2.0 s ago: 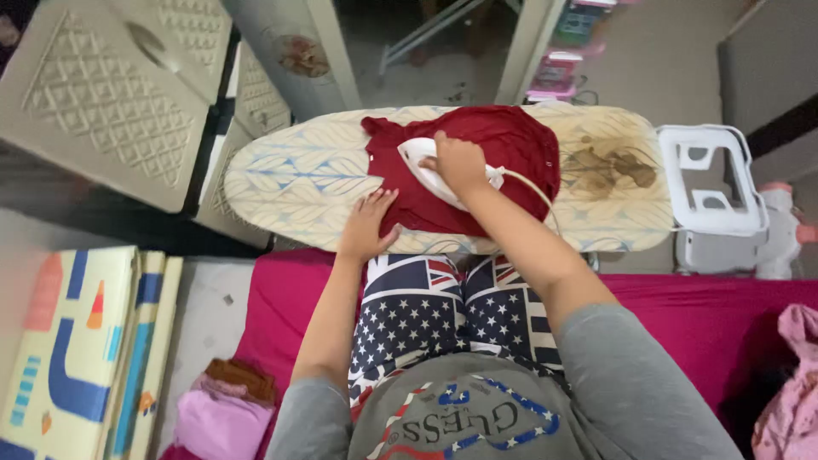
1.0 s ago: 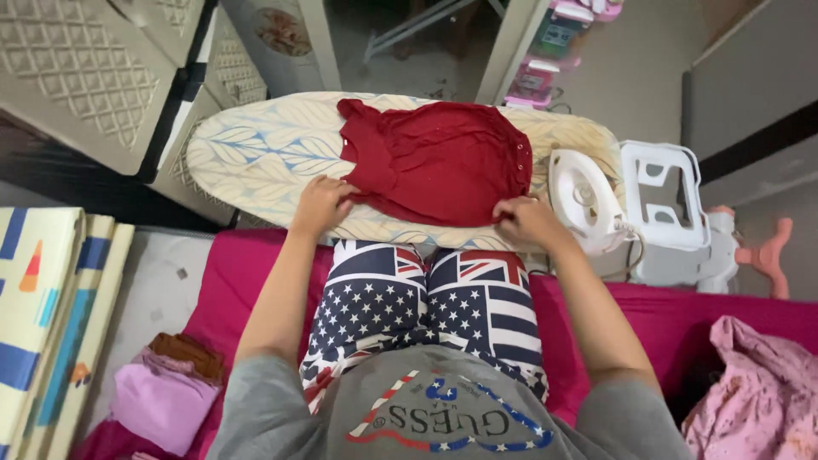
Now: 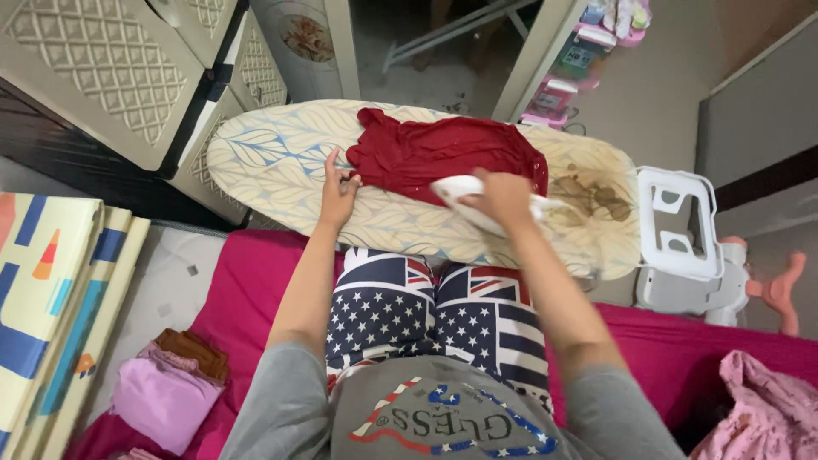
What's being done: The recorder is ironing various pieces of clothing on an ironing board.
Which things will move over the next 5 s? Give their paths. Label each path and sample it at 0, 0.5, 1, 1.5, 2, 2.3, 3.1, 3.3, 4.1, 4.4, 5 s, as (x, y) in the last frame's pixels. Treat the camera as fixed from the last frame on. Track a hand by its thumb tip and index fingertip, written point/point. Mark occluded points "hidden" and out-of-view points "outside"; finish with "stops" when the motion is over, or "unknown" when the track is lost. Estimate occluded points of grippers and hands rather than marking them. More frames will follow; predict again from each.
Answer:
white clothes iron: (486, 206) (472, 188) (476, 187) (489, 184) (497, 188) (497, 188) (418, 185) (382, 163) (561, 206) (621, 212) (614, 200)
dark red baby romper: (447, 158) (447, 158) (447, 158) (447, 158) (432, 147) (449, 147) (449, 147) (449, 147) (449, 147) (468, 151) (455, 162)
left hand: (360, 176)/(338, 145) (355, 177)/(329, 148) (352, 175)/(330, 148) (352, 172)/(324, 147) (355, 176)/(343, 149) (361, 181)/(362, 162) (342, 176)/(325, 154) (338, 179)/(317, 157) (402, 186)/(396, 158) (385, 126)/(362, 115) (359, 155)/(374, 128)
right hand: (455, 202)/(477, 180) (440, 181)/(468, 157) (443, 182)/(471, 162) (453, 180)/(479, 153) (408, 168)/(411, 166) (375, 186)/(358, 161) (392, 176)/(410, 155) (345, 155)/(360, 138) (541, 188)/(570, 168) (582, 179)/(622, 155) (522, 179)/(515, 167)

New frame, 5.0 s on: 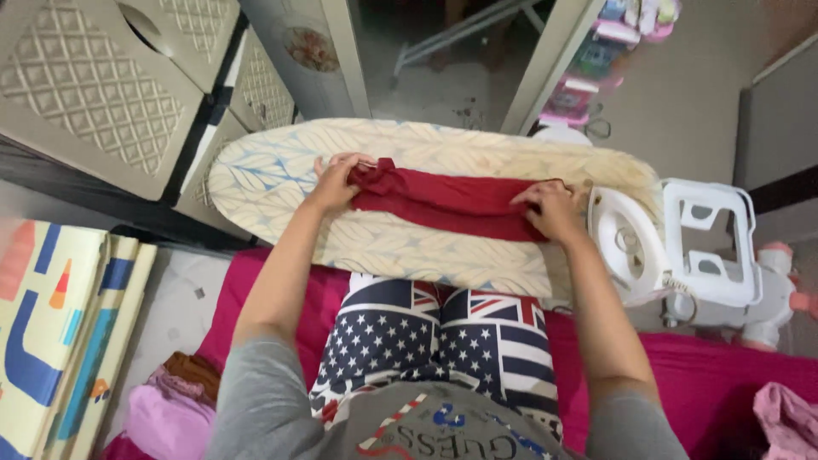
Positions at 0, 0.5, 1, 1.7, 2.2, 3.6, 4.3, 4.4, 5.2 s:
white clothes iron: (626, 243) (610, 253) (433, 193) (507, 227) (404, 212) (513, 234) (505, 263) (529, 273) (608, 261)
dark red baby romper: (454, 203) (471, 218) (471, 218) (471, 218) (471, 218) (471, 218) (471, 218) (504, 213) (489, 206)
left hand: (356, 191)/(371, 165) (369, 229)/(370, 204) (380, 199)/(371, 183) (394, 215)/(404, 192) (324, 197)/(317, 185) (438, 204)/(439, 194) (429, 188)/(427, 202) (450, 188)/(442, 199) (483, 257)/(494, 230)
right hand: (527, 215)/(520, 202) (595, 219)/(632, 208) (398, 170)/(421, 156) (495, 185)/(526, 180) (374, 197)/(393, 178) (484, 217)/(506, 190) (469, 254)/(482, 230) (501, 273)/(505, 241) (575, 243)/(597, 227)

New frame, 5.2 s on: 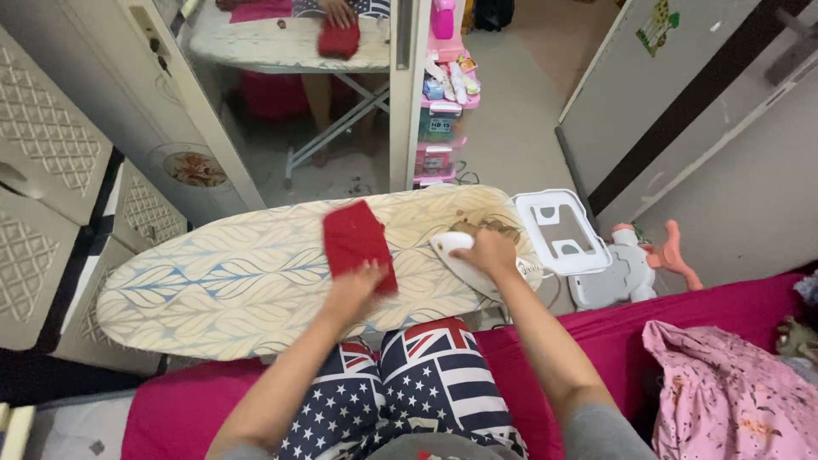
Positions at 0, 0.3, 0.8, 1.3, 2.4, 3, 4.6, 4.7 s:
white clothes iron: (477, 262) (398, 269) (331, 238) (347, 204) (379, 211) (449, 217) stops
dark red baby romper: (358, 245) (338, 255) (338, 255) (338, 255) (338, 255) (335, 268) hidden hidden
left hand: (381, 294)/(383, 267) (381, 336)/(384, 318) (345, 287)/(316, 273) (346, 297)/(326, 269) (342, 266)/(308, 256) (347, 263)/(316, 224) unknown
right hand: (450, 256)/(464, 238) (376, 271)/(383, 244) (293, 250)/(304, 225) (314, 212)/(329, 184) (347, 214)/(359, 185) (353, 258)/(345, 220) (208, 402)/(191, 374) (255, 359)/(243, 330)

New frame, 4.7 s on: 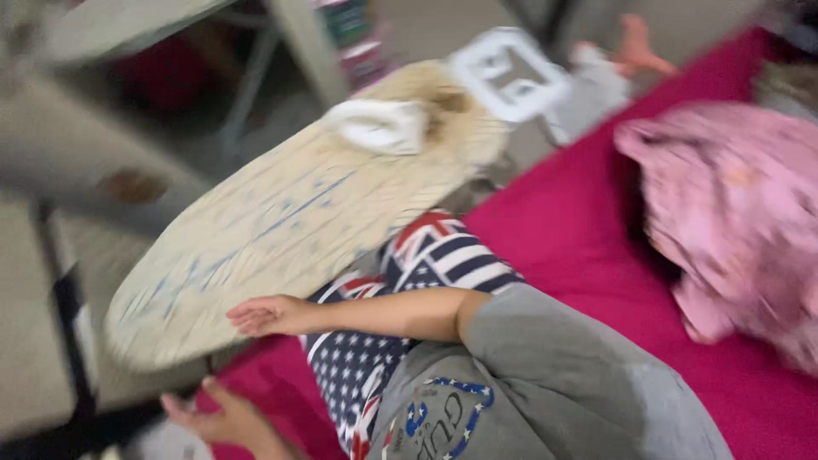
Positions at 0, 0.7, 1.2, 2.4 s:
pink floral dress: (731, 217) outside (764, 215) (383, 237)
left hand: (206, 384)/(165, 407) (498, 153)/(499, 134) (485, 147)/(513, 158) (357, 249)/(327, 222)
right hand: (254, 334)/(229, 317) (763, 183)/(804, 172) (520, 138)/(517, 135) (349, 119)/(350, 97)

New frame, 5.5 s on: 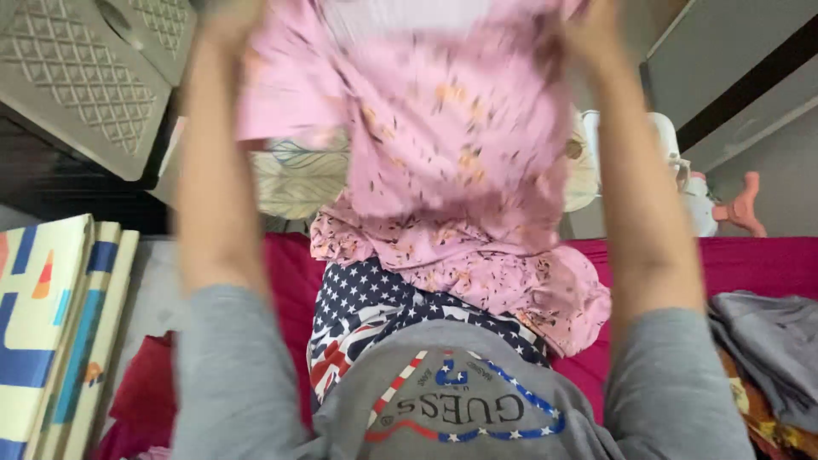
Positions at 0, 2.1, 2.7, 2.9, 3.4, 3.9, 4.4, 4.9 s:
pink floral dress: (441, 166) (476, 10) (423, 183) (423, 188) (429, 230) (415, 217) (421, 207) (420, 197)
right hand: (525, 34)/outside (671, 58)/(669, 28) (570, 268)/(569, 256) (591, 279)/(597, 276) (613, 371)/(609, 353) (548, 161)/(551, 169) (570, 97)/(570, 101) (540, 121)/(553, 111)

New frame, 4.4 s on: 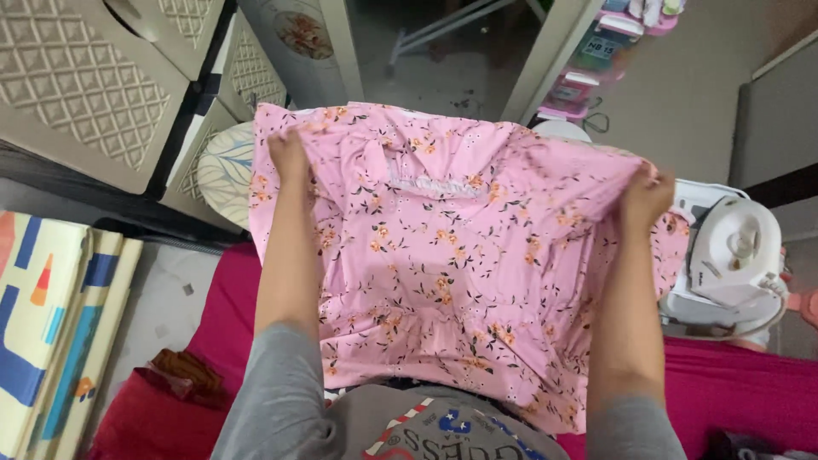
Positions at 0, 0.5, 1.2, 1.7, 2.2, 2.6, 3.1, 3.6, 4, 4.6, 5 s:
white clothes iron: (735, 250) (735, 250) (735, 250) (735, 250) (735, 250) (735, 250) (735, 250) (735, 250) (735, 250) (748, 272) (566, 260)
pink floral dress: (447, 256) (449, 252) (455, 269) (447, 272) (451, 267) (446, 258) (445, 262) (451, 265) (454, 271) (441, 282) (441, 282)
left hand: (299, 128)/(293, 135) (292, 167)/(261, 132) (355, 142)/(352, 135) (382, 134)/(373, 119) (526, 208)/(531, 185) (533, 231)/(551, 209) (534, 233)/(541, 207) (540, 212)/(544, 166) (529, 159)/(517, 151) (360, 175)/(343, 154) (272, 197)/(252, 180)
right hand: (642, 163)/(641, 166) (602, 189)/(618, 175) (677, 187)/(679, 197) (523, 159)/(543, 163) (528, 160)/(546, 166) (524, 157)/(539, 159) (526, 149)/(525, 152) (606, 191)/(625, 163) (644, 211)/(652, 214) (749, 243)/(782, 257) (554, 217)/(576, 229)

